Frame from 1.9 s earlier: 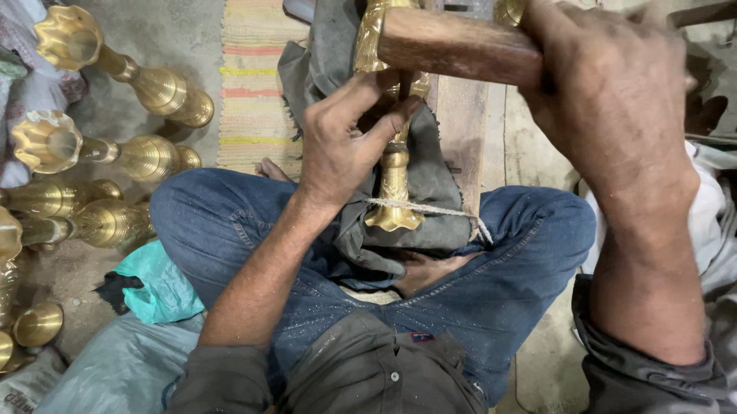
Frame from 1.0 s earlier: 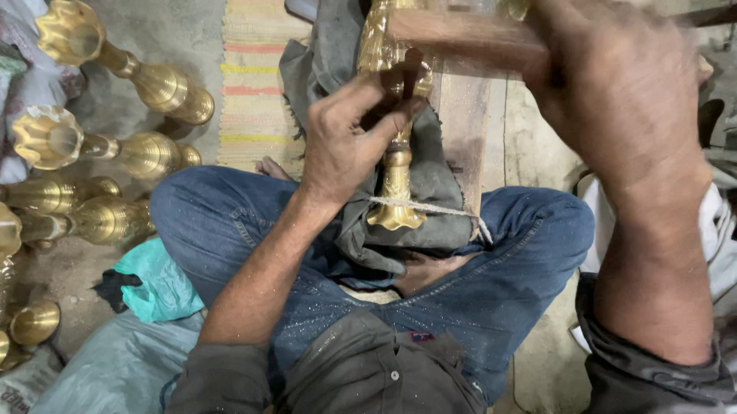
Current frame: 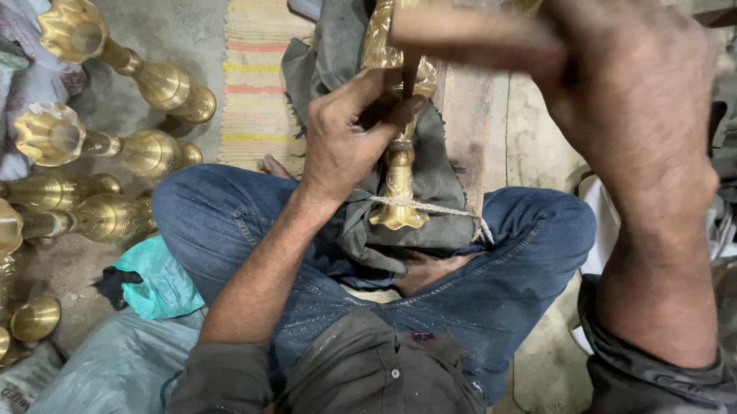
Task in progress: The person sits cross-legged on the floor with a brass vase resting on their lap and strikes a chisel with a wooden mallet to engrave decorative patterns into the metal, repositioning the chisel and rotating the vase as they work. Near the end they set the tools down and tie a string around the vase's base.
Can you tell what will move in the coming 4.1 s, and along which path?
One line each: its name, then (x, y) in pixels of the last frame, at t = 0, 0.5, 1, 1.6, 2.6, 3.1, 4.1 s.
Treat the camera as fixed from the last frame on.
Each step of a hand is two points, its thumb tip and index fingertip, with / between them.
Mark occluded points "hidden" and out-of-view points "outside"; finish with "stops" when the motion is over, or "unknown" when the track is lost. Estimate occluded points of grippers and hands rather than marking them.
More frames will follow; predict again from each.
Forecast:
wooden block mallet: (495, 39) (489, 39) (531, 31) (493, 26) (488, 46) (524, 28) (493, 44)
metal chisel: (409, 78) (410, 79) (407, 82) (406, 85) (411, 88) (332, 71) (421, 72)
left hand: (413, 111)/(405, 78) (417, 112)/(411, 80) (416, 112)/(409, 82) (415, 114)/(411, 80) (416, 114)/(414, 83) (351, 92)/(346, 76) (422, 106)/(420, 67)
right hand: (554, 69)/(567, 46) (540, 60)/(557, 40) (545, 69)/(553, 28) (551, 75)/(560, 44) (557, 71)/(561, 52) (483, 63)/outside (471, 84)/(510, 31)

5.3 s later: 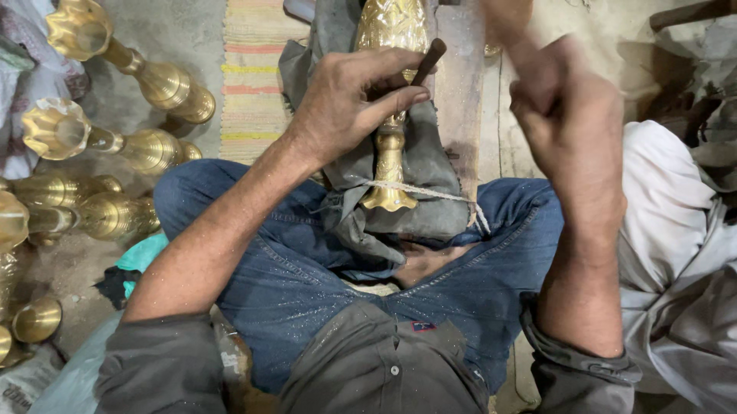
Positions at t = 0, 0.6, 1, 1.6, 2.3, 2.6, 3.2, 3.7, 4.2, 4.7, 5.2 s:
wooden block mallet: (524, 52) (526, 57) (529, 56) (508, 64) (526, 57) (556, 50) (554, 50) (563, 48) (504, 60) (506, 52) (562, 39)
right hand: (518, 93)/(550, 73) (527, 94)/(550, 73) (526, 94)/(551, 68) (529, 98)/(553, 75) (535, 86)/(558, 68) (526, 91)/(555, 49) (542, 78)/(555, 70) (543, 87)/(563, 71) (530, 88)/(557, 60) (543, 83)/(561, 64) (550, 86)/(567, 59)

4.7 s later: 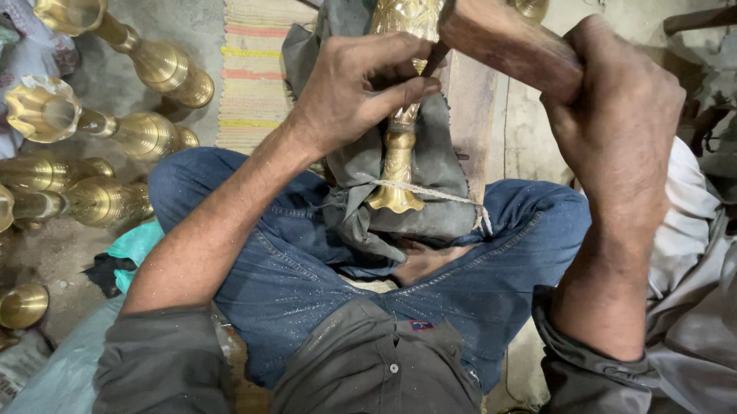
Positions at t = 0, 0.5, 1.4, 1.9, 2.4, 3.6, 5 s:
wooden block mallet: (521, 51) (581, 41) (583, 37) (512, 38) outside (496, 23) (560, 46)
metal chisel: (433, 62) (433, 57) (429, 54) (427, 58) (258, 19) (415, 65) (408, 69)
engraved brass vase: (405, 34) (405, 34) (405, 34) (405, 34) (405, 56) (406, 40) (406, 40)
left hand: (430, 92)/(431, 59) (432, 88)/(436, 52) (425, 90)/(430, 48) (426, 86)/(428, 48) (271, 3)/outside (423, 87)/(415, 45) (416, 89)/(410, 51)
right hand: (556, 85)/(578, 67) (564, 89)/(584, 62) (558, 78)/(581, 55) (558, 73)/(576, 47) (413, 74)/outside (480, 71)/(521, 13) (591, 79)/(586, 66)

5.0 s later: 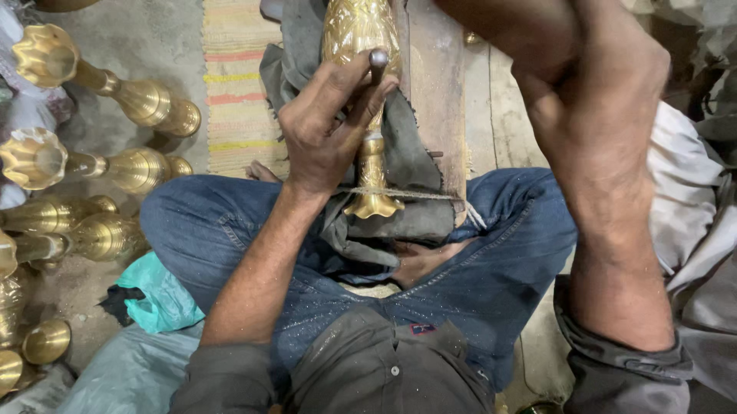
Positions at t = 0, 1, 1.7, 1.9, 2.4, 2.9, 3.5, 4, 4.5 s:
wooden block mallet: (524, 29) (508, 32) (459, 52) (540, 36) (477, 38) (499, 47) (504, 41) (480, 30) (472, 38)
metal chisel: (377, 72) (382, 66) (375, 77) (378, 67) (372, 62) (379, 69) (368, 57) (387, 63) (384, 61)
right hand: (562, 58)/(552, 45) (549, 74)/(552, 41) (538, 81)/(543, 41) (545, 73)/(558, 23) (562, 77)/(557, 60) (544, 78)/(561, 42) (550, 77)/(560, 56) (537, 50)/(550, 34) (543, 71)/(553, 57)

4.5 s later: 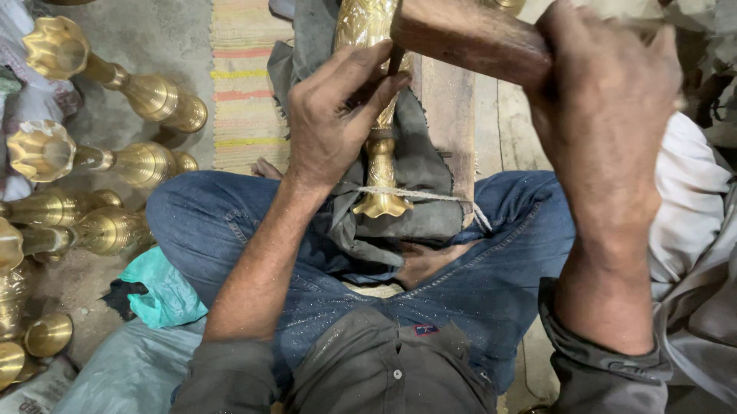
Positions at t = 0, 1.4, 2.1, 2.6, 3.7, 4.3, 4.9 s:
wooden block mallet: (484, 41) (555, 41) (480, 41) (513, 34) (522, 24) (504, 36) (516, 35)
metal chisel: (395, 62) (401, 57) (399, 61) (394, 57) (397, 54) (402, 64) (421, 59)
left hand: (402, 87)/(391, 48) (405, 88)/(396, 51) (405, 87)/(399, 47) (402, 86)/(398, 52) (408, 88)/(398, 49) (406, 93)/(399, 57) (414, 85)/(416, 43)
right hand: (553, 77)/(565, 63) (535, 70)/(552, 30) (543, 77)/(546, 50) (554, 76)/(566, 62) (572, 64)/(586, 36) (537, 68)/(557, 30) (529, 63)/(547, 38)

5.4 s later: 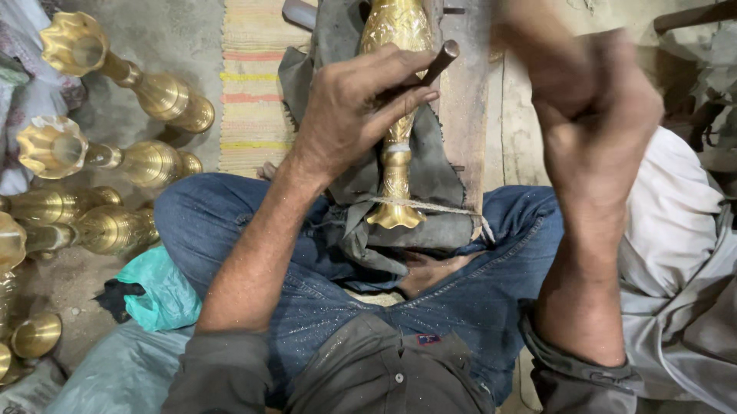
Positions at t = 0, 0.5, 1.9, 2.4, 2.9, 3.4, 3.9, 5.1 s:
wooden block mallet: (547, 55) (531, 57) (542, 68) (518, 70) (524, 70) (509, 73) (449, 18) (588, 14)
metal chisel: (432, 71) (433, 72) (433, 78) (432, 79) (437, 78) (429, 85) (306, 6) (416, 66)
engraved brass vase: (397, 48) (397, 48) (397, 48) (397, 48) (397, 48) (397, 48) (394, 64) (396, 48)
left hand: (435, 99)/(435, 58) (432, 100)/(432, 57) (434, 103)/(439, 57) (433, 101)/(437, 67) (442, 99)/(447, 57) (427, 108)/(430, 70) (331, 30)/(319, 1) (424, 89)/(416, 56)
right hand: (547, 77)/(576, 67) (540, 94)/(572, 70) (544, 102)/(580, 66) (558, 105)/(570, 89) (556, 110)/(575, 95) (553, 100)/(582, 71) (410, 80)/outside (595, 50)/(602, 37)

